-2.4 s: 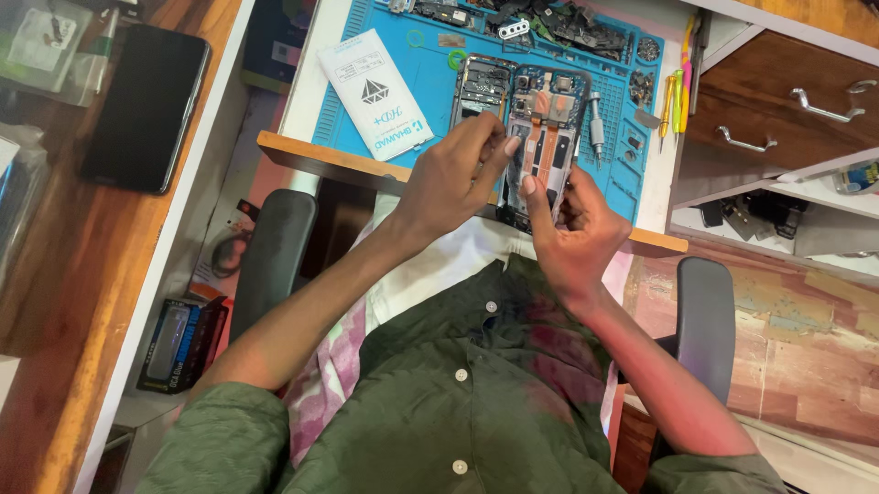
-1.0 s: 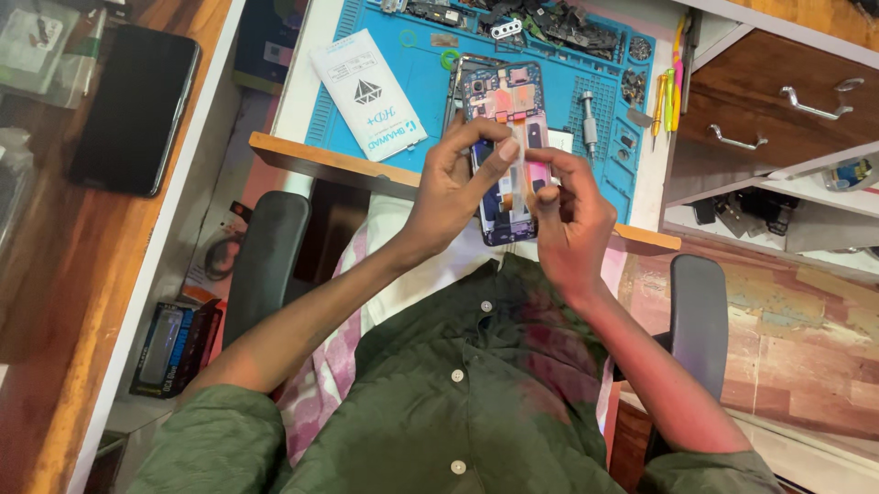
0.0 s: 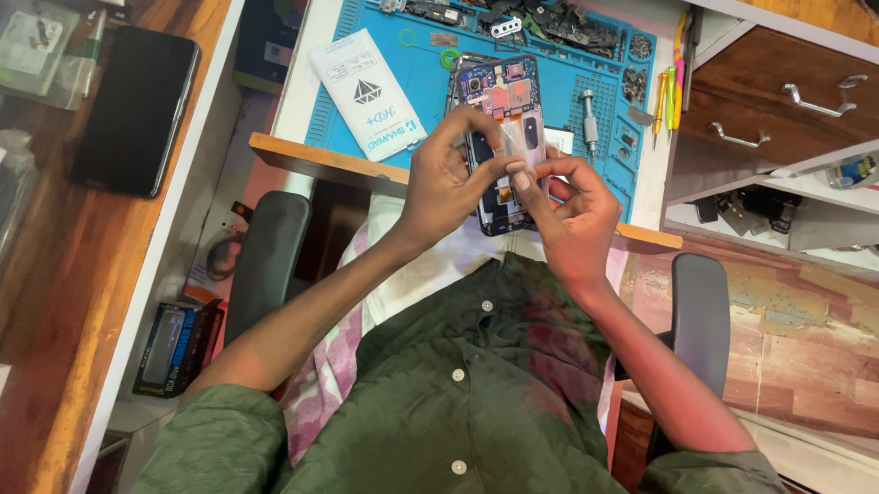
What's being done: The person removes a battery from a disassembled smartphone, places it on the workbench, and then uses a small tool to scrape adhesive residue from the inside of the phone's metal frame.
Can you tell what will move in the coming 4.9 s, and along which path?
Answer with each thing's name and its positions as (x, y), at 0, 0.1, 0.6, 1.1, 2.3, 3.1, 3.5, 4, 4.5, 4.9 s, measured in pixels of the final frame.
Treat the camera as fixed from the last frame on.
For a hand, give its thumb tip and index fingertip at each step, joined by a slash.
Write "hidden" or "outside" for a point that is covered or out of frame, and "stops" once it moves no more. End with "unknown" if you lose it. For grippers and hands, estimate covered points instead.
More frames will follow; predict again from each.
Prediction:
phone metal mid-frame: (505, 144) (505, 144) (504, 145) (504, 147) (502, 159) (486, 150) (496, 147) (501, 143) (505, 163) (505, 167)
left hand: (516, 162)/(494, 139) (518, 161)/(484, 130) (513, 158)/(498, 127) (516, 162)/(504, 113) (511, 158)/(509, 110) (492, 140)/(483, 105) (492, 138)/(484, 93) (483, 129)/(484, 108) (472, 141)/(486, 125) (481, 143)/(497, 122)
right hand: (524, 181)/(533, 171) (523, 180)/(532, 174) (511, 187)/(517, 165) (522, 187)/(537, 162) (530, 173)/(554, 133) (511, 192)/(535, 156) (514, 190)/(515, 164) (515, 186)/(519, 155) (536, 191)/(530, 163) (530, 187)/(530, 160)

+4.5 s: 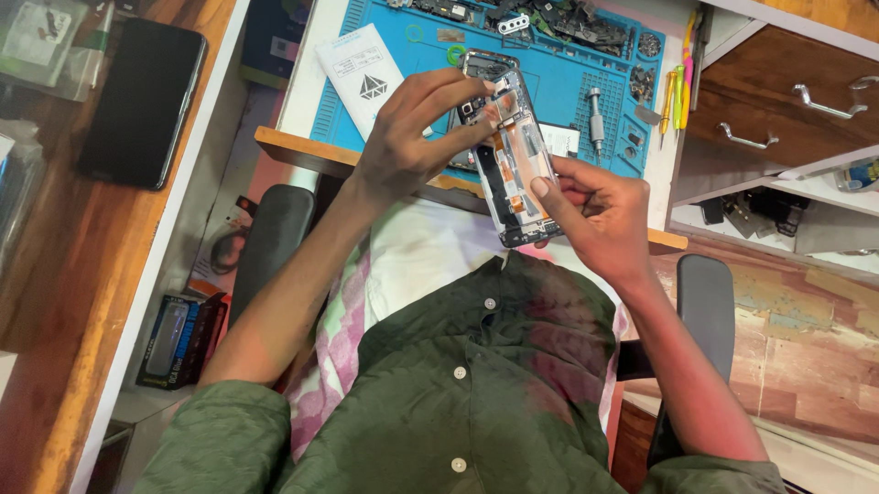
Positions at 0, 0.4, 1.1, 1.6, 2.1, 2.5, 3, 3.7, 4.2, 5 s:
phone metal mid-frame: (511, 161) (510, 164) (515, 155) (520, 143) (531, 132) (542, 126) (522, 132) (464, 122) (418, 106) (437, 117)
cracked phone screen: hidden hidden (535, 119) (548, 117) (568, 105) (580, 90) (571, 80) (612, 101) (630, 110) (797, 218)
left hand: (477, 138)/(492, 122) (487, 141)/(503, 119) (501, 173)/(515, 148) (533, 235)/(544, 218) (541, 248)/(554, 229) (554, 247)/(553, 213) (501, 116)/(496, 91) (451, 100)/(451, 71) (420, 81)/(468, 61) (436, 97)/(480, 92)
right hand: (541, 189)/(536, 161) (536, 185)/(535, 158) (554, 163)/(544, 152) (555, 158)/(548, 147) (566, 156)/(562, 146) (575, 154)/(575, 134) (625, 157)/(564, 145) (617, 132)/(619, 125) (622, 148)/(610, 129) (841, 238)/(828, 255)

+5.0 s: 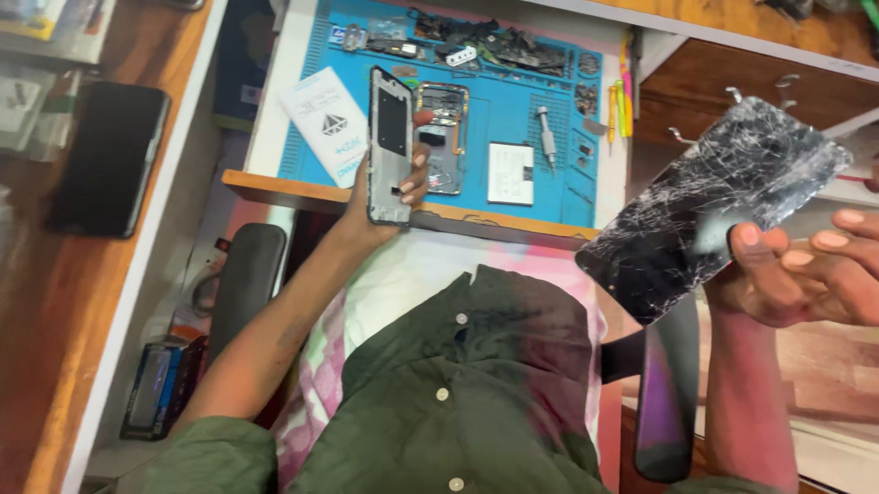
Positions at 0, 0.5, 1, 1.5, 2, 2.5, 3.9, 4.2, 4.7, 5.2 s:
phone metal mid-frame: (390, 145) (402, 151) (399, 138) (381, 138) (345, 138) (261, 145) (433, 222) (430, 226) (418, 221) (391, 179)
cracked phone screen: (711, 209) (730, 246) hidden hidden hidden hidden hidden hidden hidden hidden
small metal scraper blade: (595, 128) (595, 128) (595, 128) (595, 128) (595, 128) (595, 128) (578, 131) (574, 128) (578, 132) (492, 196)
left hand: (386, 127)/(428, 120) (409, 145)/(435, 123) (404, 126)/(435, 129) (387, 127)/(418, 126) (342, 127)/(382, 105) (270, 119)/(313, 81) (415, 162)/(484, 170) (411, 166)/(483, 178) (393, 160)/(466, 157) (355, 130)/(420, 119)
right hand: (751, 222)/(741, 239) (745, 248)/(770, 253) (701, 345)/(697, 348) (711, 247)/(711, 244) (657, 115)/(660, 145) (326, 165)/(318, 137) (583, 141)/(574, 124) (584, 138)/(577, 123) (584, 136)/(592, 132) (502, 224)/(497, 209)

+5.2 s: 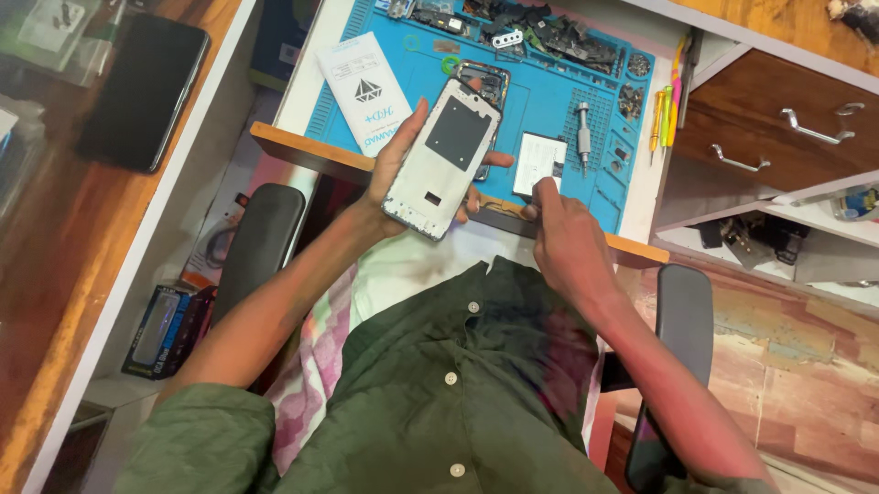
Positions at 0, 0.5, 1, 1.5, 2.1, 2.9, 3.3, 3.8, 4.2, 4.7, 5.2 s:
phone metal mid-frame: (442, 158) (458, 166) (522, 187) (482, 193) (466, 165) (466, 172) (469, 168) stops
small metal scraper blade: (537, 192) (574, 166) (624, 155) (503, 119) (455, 146) (446, 150) (445, 151) (429, 155) (451, 147) stops
left hand: (415, 101)/(483, 99) (444, 106)/(505, 118) (523, 124)/(577, 151) (444, 117)/(480, 114) (430, 125)/(484, 112) (434, 133)/(476, 131) (437, 135)/(477, 128) (435, 130)/(473, 124) (438, 130)/(479, 128) (440, 132)/(481, 133) (441, 130)/(477, 135)
right hand: (546, 222)/(544, 206) (575, 182)/(594, 181) (612, 174)/(631, 166) (508, 122)/(508, 112) (451, 157)/(459, 140) (440, 164)/(444, 148) (443, 162)/(449, 146) (430, 168)/(432, 150) (446, 156)/(453, 142) (445, 161)/(453, 145) (442, 162)/(447, 145)

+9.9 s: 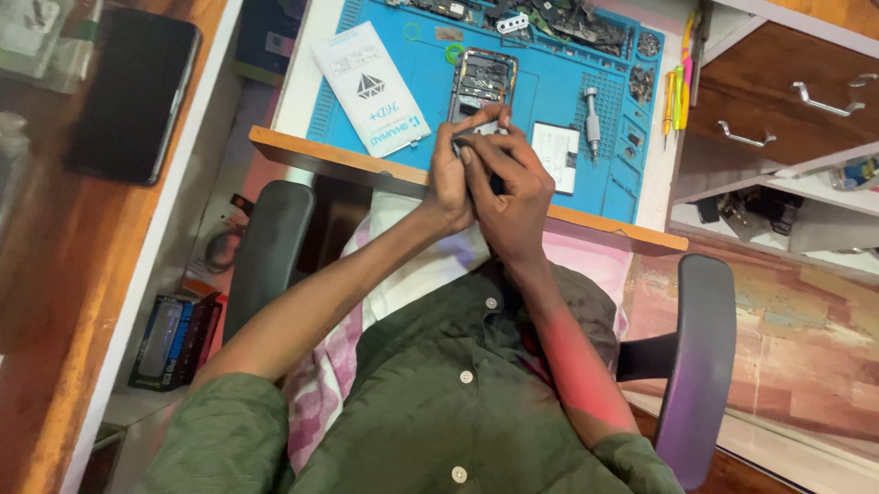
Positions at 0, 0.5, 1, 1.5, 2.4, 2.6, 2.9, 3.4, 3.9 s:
phone metal mid-frame: (483, 148) (483, 145) (485, 146) (483, 148) (483, 147) (483, 146) (483, 145) (492, 197) (491, 185)
small metal scraper blade: (460, 140) (459, 137) (466, 137) (466, 136) (455, 139) (461, 137) (458, 138) (466, 142) (526, 139)
left hand: (463, 119)/(502, 121) (462, 119)/(499, 124) (460, 120)/(504, 116) (462, 119)/(501, 122) (460, 120)/(498, 125) (458, 121)/(501, 116) (462, 120)/(504, 121) (472, 114)/(506, 121) (464, 99)/(527, 97)
right hand: (467, 152)/(470, 137) (465, 150)/(469, 131) (469, 150)/(475, 130) (470, 149)/(475, 131) (462, 154)/(466, 137) (467, 150)/(472, 131) (464, 150)/(467, 132) (474, 155)/(470, 136) (526, 153)/(534, 133)

